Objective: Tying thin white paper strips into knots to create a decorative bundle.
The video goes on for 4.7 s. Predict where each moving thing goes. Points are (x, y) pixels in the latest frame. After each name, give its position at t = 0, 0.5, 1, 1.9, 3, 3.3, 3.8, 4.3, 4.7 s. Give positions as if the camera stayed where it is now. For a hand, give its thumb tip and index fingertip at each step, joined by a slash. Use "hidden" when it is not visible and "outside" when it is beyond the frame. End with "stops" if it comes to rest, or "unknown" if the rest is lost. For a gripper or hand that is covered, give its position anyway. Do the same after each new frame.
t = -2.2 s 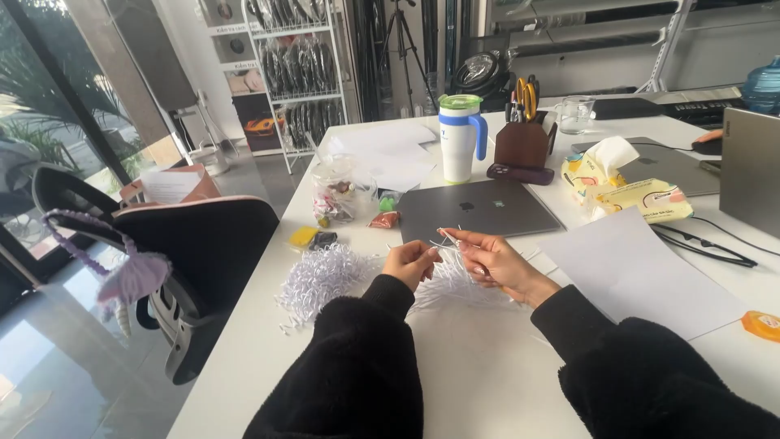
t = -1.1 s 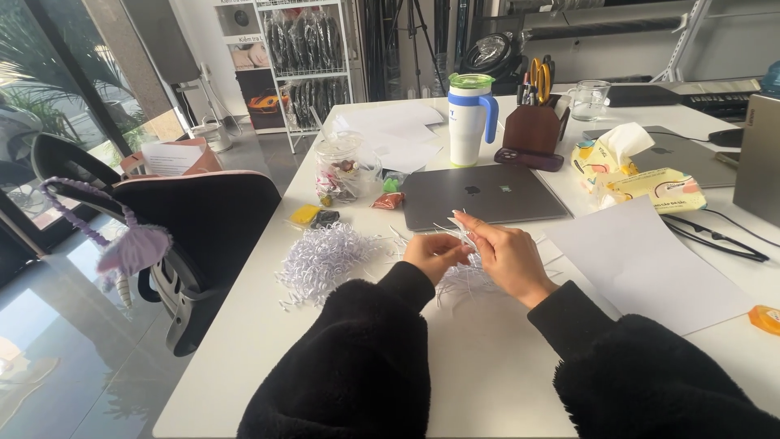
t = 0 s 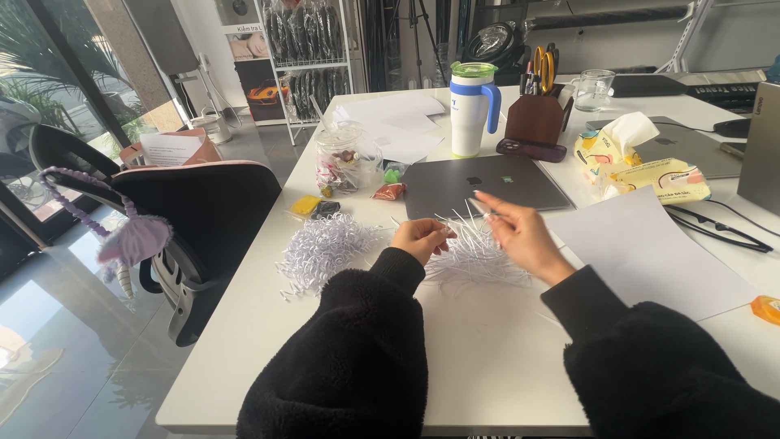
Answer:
orange-handled craft tool: (492, 216) (482, 239) (473, 247) (468, 239) (489, 219) (489, 236) (501, 235) (509, 219) (485, 224)
thin white paper strip: (453, 228) (445, 241) (451, 247) (453, 236) hidden hidden hidden hidden hidden
left hand: (445, 233)/(453, 234) (435, 240)/(435, 243) (435, 250)/(434, 253) (448, 236)/(452, 234) (340, 226)/(329, 203) (433, 268)/(435, 247) (442, 255)/(449, 233) (424, 213)/(425, 216) (430, 217)/(431, 218)
right hand: (493, 219)/(477, 195) (483, 242)/(465, 231) (478, 249)/(463, 238) (475, 243)/(456, 230) (493, 221)/(474, 201) (476, 246)/(470, 217) (499, 250)/(492, 221) (489, 213)/(499, 202) (476, 231)/(459, 201)

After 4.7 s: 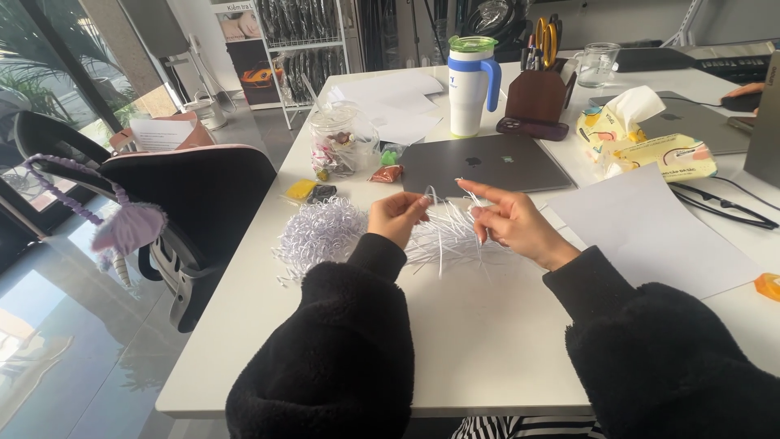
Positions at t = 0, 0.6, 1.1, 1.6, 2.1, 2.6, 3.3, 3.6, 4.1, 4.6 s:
orange-handled craft tool: (484, 205) (471, 211) (544, 162) (490, 202) (475, 222) (469, 216) (512, 175) (516, 170) (499, 189) (473, 232)
thin white paper strip: (433, 196) (458, 216) (458, 221) (437, 222) (453, 229) (448, 217) (459, 228) (421, 217) hidden hidden
left hand: (428, 200)/(429, 200) (449, 207)/(448, 206) (449, 225)/(448, 229) (428, 223)/(425, 228) (450, 233)/(446, 237) (435, 205)/(443, 202) (448, 229)/(454, 229) (413, 209)/(420, 203) (421, 248)/(419, 236) (414, 216)/(410, 219)
right hand: (475, 212)/(457, 183) (471, 214)/(451, 199) (545, 164)/(542, 136) (488, 211)/(466, 182) (480, 218)/(457, 210) (472, 218)/(446, 208) (513, 178)/(497, 150) (520, 173)/(505, 148) (506, 189)/(485, 172) (474, 238)/(452, 222)

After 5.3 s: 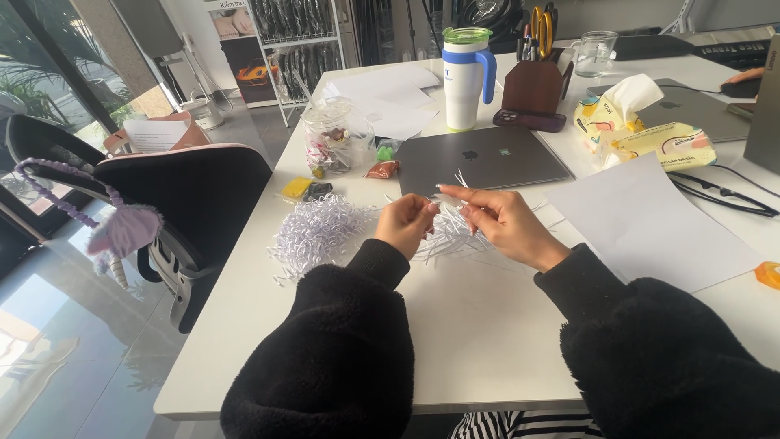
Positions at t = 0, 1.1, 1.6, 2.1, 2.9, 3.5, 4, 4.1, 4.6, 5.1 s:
orange-handled craft tool: (467, 206) (467, 211) (465, 207) (466, 212) (466, 211) (487, 181) (549, 140) (551, 141) (479, 200) (465, 208)
thin white paper strip: (441, 204) (434, 212) (439, 207) (442, 213) (441, 209) (452, 225) (440, 218) (435, 217) (405, 192) (444, 203)
left hand: (436, 205)/(434, 213) (427, 210)/(425, 213) (431, 200)/(441, 204) (439, 209)/(446, 213) (435, 208)/(446, 211) (442, 224)/(451, 226) (434, 215)/(439, 216) (424, 212)/(429, 218) (393, 196)/(400, 190) (441, 211)/(440, 201)
right hand: (469, 206)/(444, 190) (477, 213)/(447, 197) (467, 210)/(441, 196) (467, 213)/(443, 203) (466, 214)/(442, 201) (489, 187)/(465, 163) (552, 144)/(547, 112) (549, 143)/(549, 110) (480, 202)/(455, 187) (466, 209)/(442, 194)

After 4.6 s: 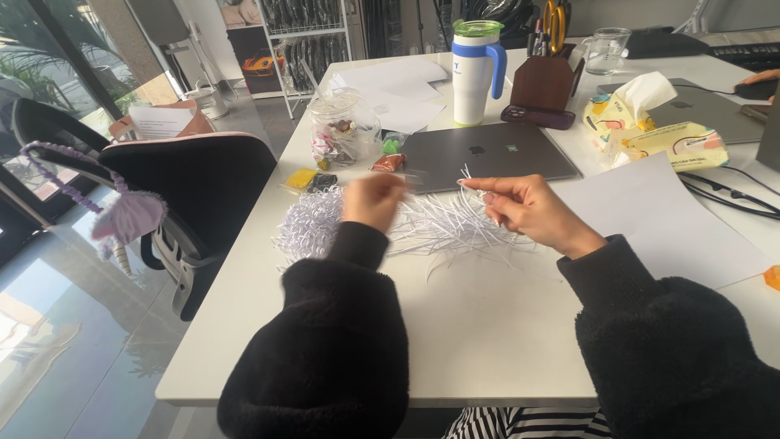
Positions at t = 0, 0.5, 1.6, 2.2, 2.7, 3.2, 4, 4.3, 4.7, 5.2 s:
orange-handled craft tool: (486, 196) (472, 205) (477, 213) (475, 208) (471, 216) (490, 183) (482, 204) (477, 227) (503, 191) (481, 229)
thin white paper strip: (411, 187) (450, 199) (452, 199) (456, 206) (447, 212) (454, 219) hidden hidden hidden hidden
thin white paper strip: hidden hidden hidden hidden hidden hidden hidden (413, 227) (409, 162) (449, 204)
left hand: (399, 190)/(406, 184) (448, 207)/(446, 197) (448, 205)/(448, 203) (445, 201)/(455, 208) (445, 213)/(454, 214) (443, 217)/(451, 219) (409, 245)/(420, 237) (409, 228)/(408, 232) (385, 171)/(387, 179) (445, 206)/(448, 209)
right hand: (488, 199)/(462, 183) (473, 206)/(449, 189) (469, 208)/(447, 194) (472, 206)/(449, 192) (471, 218)/(445, 201) (489, 186)/(467, 160) (486, 204)/(460, 188) (479, 232)/(453, 219) (501, 195)/(488, 173) (466, 213)/(442, 202)

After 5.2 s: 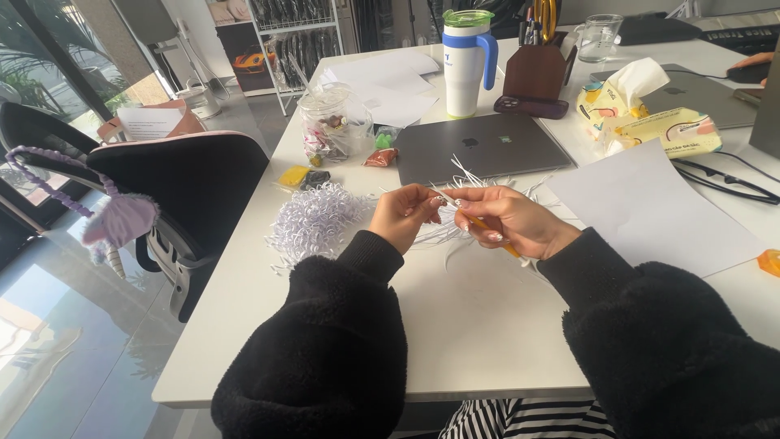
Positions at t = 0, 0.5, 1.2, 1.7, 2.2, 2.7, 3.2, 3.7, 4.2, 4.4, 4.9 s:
orange-handled craft tool: (477, 222) (481, 220) (495, 175) (468, 217) (463, 209) (479, 183) (503, 167) (491, 180) (481, 199) (479, 217) (495, 191)
thin white paper strip: (444, 198) (448, 200) (431, 209) (441, 218) (434, 213) (450, 221) (340, 194) hidden hidden hidden hidden
thin white paper strip: hidden hidden hidden hidden hidden hidden hidden hidden (427, 158) (442, 195) (437, 200)
left hand: (441, 199)/(443, 202) (443, 206)/(447, 207) (423, 208)/(427, 210) (434, 219)/(433, 222) (436, 209)/(444, 209) (440, 220)/(447, 222) (328, 193)/(336, 185) (459, 247)/(472, 228) (422, 178)/(423, 180) (441, 202)/(442, 203) (428, 197)/(430, 196)
right hand: (461, 206)/(437, 196) (464, 203)/(442, 189) (491, 179)/(479, 147) (470, 217)/(447, 209) (463, 212)/(437, 199) (482, 186)/(459, 166) (504, 165)/(490, 144) (497, 177)/(478, 161) (472, 197)/(452, 170) (462, 203)/(440, 183) (491, 201)/(474, 174)

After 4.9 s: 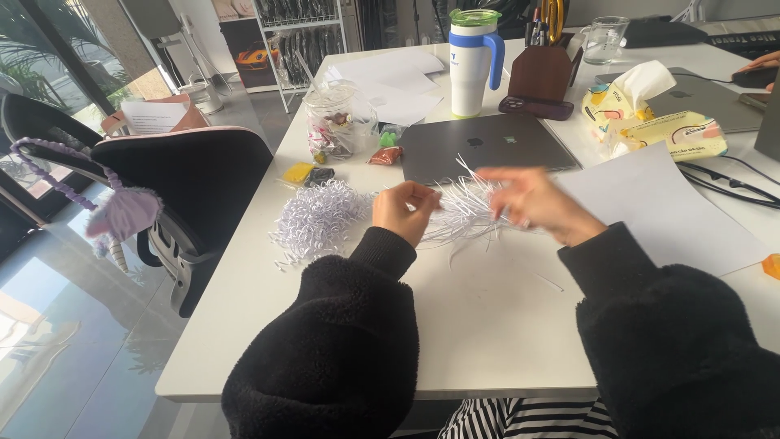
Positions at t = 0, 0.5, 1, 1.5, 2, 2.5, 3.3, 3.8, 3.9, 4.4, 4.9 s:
orange-handled craft tool: (501, 191) (469, 203) (469, 199) (533, 168) (466, 211) (466, 202) (519, 154) (490, 178) (478, 182) (460, 204) (469, 197)
thin white paper strip: (444, 199) (453, 200) (454, 204) (437, 211) (436, 217) (443, 196) (459, 231) (450, 215) (448, 212) (439, 197) (449, 201)
left hand: (434, 196)/(437, 195) (456, 195)/(451, 196) (454, 211)/(452, 218) (434, 207)/(431, 216) (435, 221)/(426, 225) (433, 191)/(443, 193) (448, 225)/(456, 229) (380, 184)/(376, 164) (409, 183)/(412, 176) (437, 197)/(442, 199) (437, 197)/(444, 197)
right hand: (497, 201)/(480, 173) (463, 208)/(444, 194) (469, 202)/(449, 187) (534, 166)/(524, 150) (470, 211)/(447, 199) (469, 202)/(443, 185) (521, 156)/(511, 130) (491, 176)/(471, 153) (480, 183)/(459, 164) (465, 203)/(441, 188) (472, 194)/(447, 179)

